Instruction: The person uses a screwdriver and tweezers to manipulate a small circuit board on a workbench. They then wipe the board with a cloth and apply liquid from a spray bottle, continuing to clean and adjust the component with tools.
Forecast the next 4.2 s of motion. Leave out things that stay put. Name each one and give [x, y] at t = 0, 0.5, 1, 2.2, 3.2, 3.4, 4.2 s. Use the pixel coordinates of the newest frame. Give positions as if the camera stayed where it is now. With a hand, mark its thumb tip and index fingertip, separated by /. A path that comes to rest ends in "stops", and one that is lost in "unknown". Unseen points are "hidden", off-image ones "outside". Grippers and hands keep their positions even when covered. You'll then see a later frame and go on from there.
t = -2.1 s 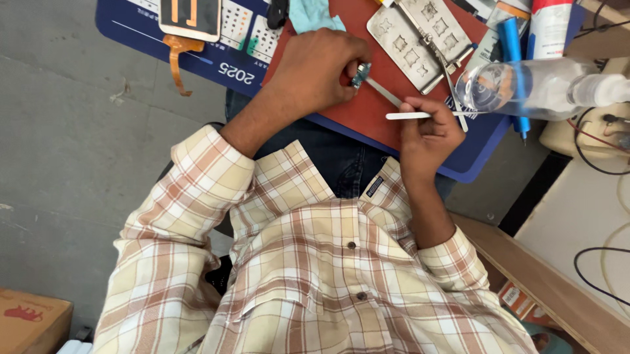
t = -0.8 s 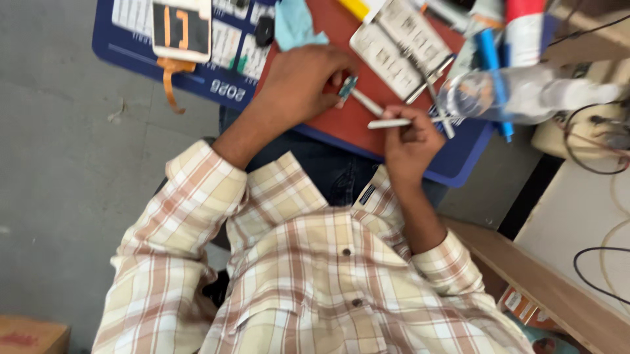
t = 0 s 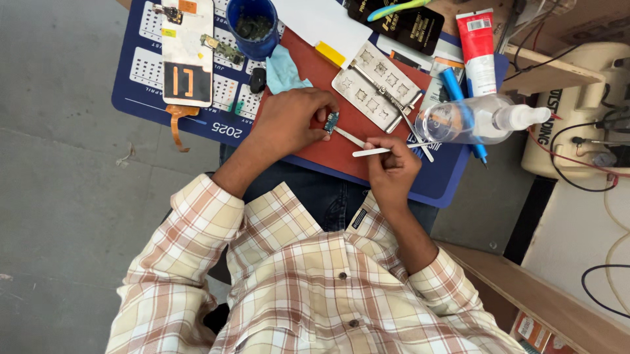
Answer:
silver tweezers: [391, 149] [393, 149] [392, 146] [388, 152] [396, 167] [394, 174] [387, 177]
right hand: [368, 142]/[371, 142] [370, 142]/[374, 141] [367, 141]/[371, 139] [364, 146]/[367, 145] [368, 151]/[366, 156] [360, 152]/[361, 161] [356, 158]/[356, 161]

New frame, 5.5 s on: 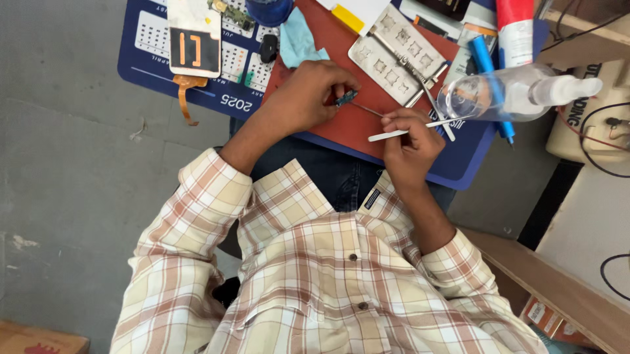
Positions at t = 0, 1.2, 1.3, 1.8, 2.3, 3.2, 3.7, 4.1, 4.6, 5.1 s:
silver tweezers: [414, 128] [426, 133] [419, 135] [411, 130] [410, 130] [401, 132] [403, 132] [405, 131] [405, 127] [403, 121]
flat metal blade tool: [375, 113] [376, 113] [371, 113] [376, 115] [378, 116] [366, 124] [369, 123] [368, 119] [369, 113] [367, 110]
left hand: [332, 108]/[352, 86] [330, 105]/[356, 91] [332, 104]/[354, 94] [335, 108]/[353, 89] [338, 119]/[351, 88] [333, 108]/[345, 94] [335, 114]/[351, 89] [335, 115]/[350, 90] [342, 113]/[345, 89] [342, 115]/[342, 89]
right hand: [389, 119]/[390, 127] [385, 123]/[391, 129] [381, 130]/[385, 131] [383, 127]/[385, 116] [385, 120]/[390, 120] [369, 127]/[374, 126] [370, 126]/[375, 125] [372, 124]/[378, 125] [380, 112]/[385, 123] [377, 108]/[381, 120]

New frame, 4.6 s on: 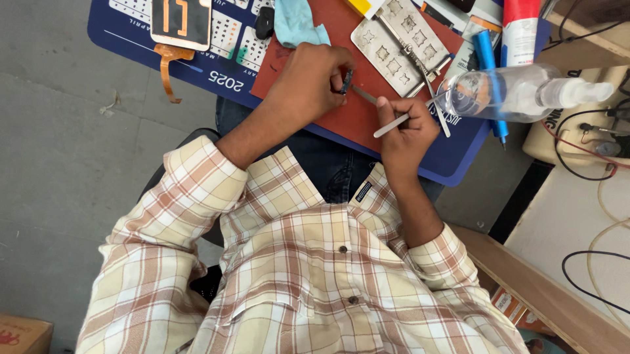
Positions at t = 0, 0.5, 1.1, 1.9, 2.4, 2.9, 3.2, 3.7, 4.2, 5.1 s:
silver tweezers: [408, 116] [406, 110] [406, 113] [407, 113] [408, 113] [408, 111] [406, 113] [405, 115] [406, 116] [429, 108]
flat metal blade tool: [371, 98] [370, 96] [370, 98] [370, 97] [371, 97] [372, 93] [371, 97] [369, 99] [370, 100] [405, 80]
right hand: [383, 99]/[387, 111] [381, 94]/[383, 108] [383, 96]/[385, 108] [383, 95]/[384, 108] [383, 96]/[386, 109] [384, 94]/[387, 107] [383, 94]/[386, 108] [381, 95]/[383, 108] [382, 98]/[385, 112] [411, 82]/[405, 81]

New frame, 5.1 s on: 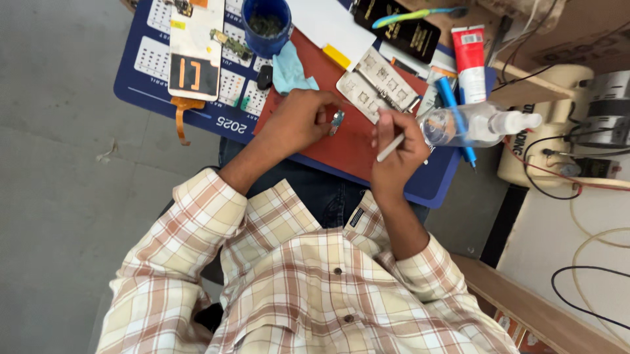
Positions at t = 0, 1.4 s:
silver tweezers: [403, 137] [360, 5]
light blue cloth: [290, 72] [325, 87]
left hand: [331, 127]/[340, 107] [328, 93]/[319, 87]
right hand: [385, 117]/[380, 117] [328, 26]/[317, 13]

